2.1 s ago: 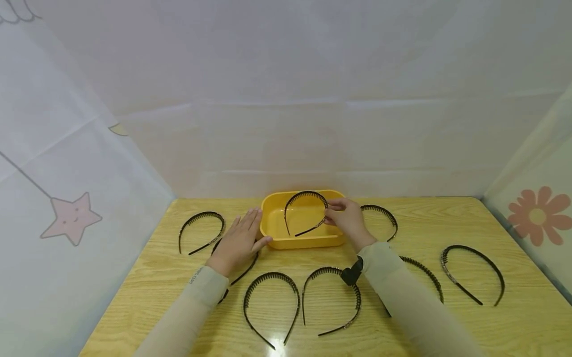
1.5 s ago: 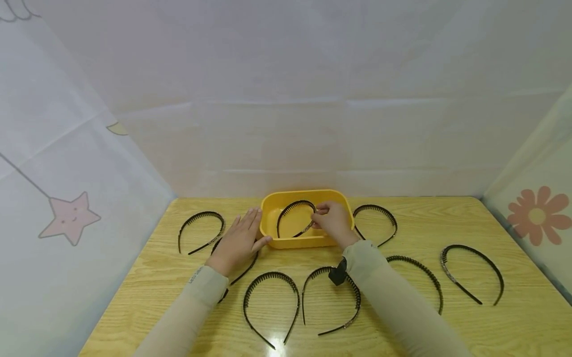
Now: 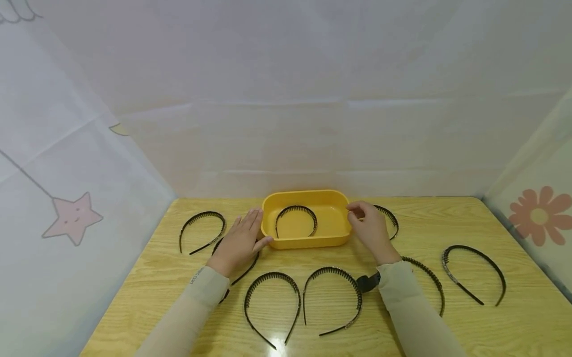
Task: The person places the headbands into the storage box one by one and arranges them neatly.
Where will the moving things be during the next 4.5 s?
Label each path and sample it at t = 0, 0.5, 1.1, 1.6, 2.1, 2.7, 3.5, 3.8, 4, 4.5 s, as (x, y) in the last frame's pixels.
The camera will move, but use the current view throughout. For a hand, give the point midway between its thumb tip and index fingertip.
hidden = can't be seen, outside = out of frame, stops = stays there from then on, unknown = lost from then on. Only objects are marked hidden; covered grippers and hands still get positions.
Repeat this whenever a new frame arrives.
black toothed headband: (380, 224) (380, 224) (380, 224) (380, 224) (376, 224) (377, 224) (380, 209) (379, 203) (373, 201) (354, 198)
right hand: (340, 210) (369, 210) (392, 217) (392, 226) (389, 228) (390, 225) (396, 210) (395, 205) (390, 203) (368, 201)

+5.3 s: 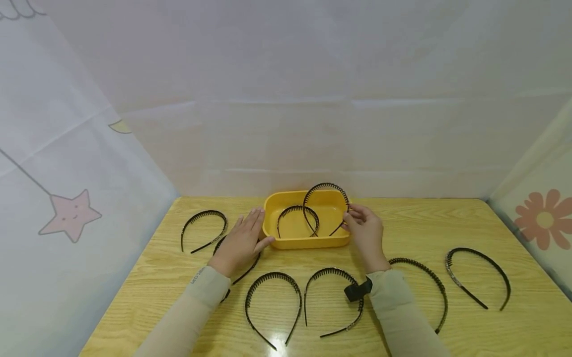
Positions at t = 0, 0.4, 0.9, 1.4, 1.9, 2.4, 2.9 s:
right hand: (339, 209) (330, 211) (330, 210) (339, 211) (352, 211) (376, 217) (409, 232)

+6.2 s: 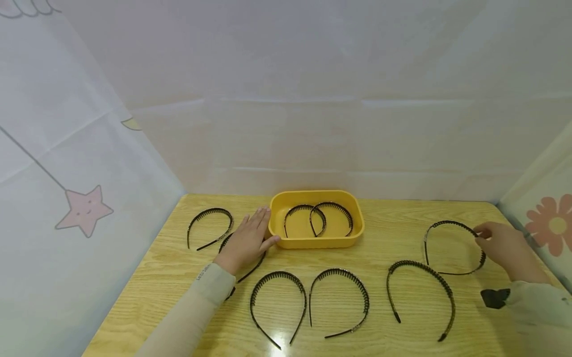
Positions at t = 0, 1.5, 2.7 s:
black toothed headband: (455, 248) (396, 214) hidden
right hand: (470, 235) (416, 211) unknown

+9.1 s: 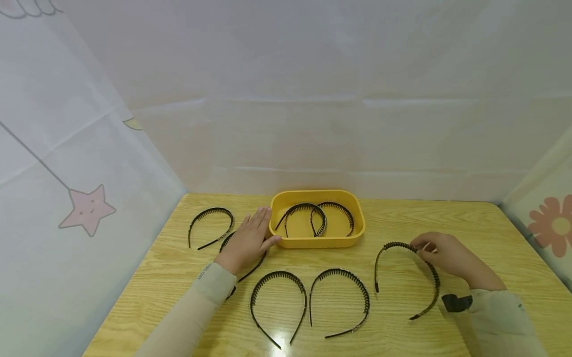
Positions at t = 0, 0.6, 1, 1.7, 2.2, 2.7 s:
dark toothed headband: (408, 277) (387, 255) (376, 239) (349, 220) (335, 212) hidden
right hand: (405, 251) (399, 237) (391, 227) (371, 213) (354, 207) unknown

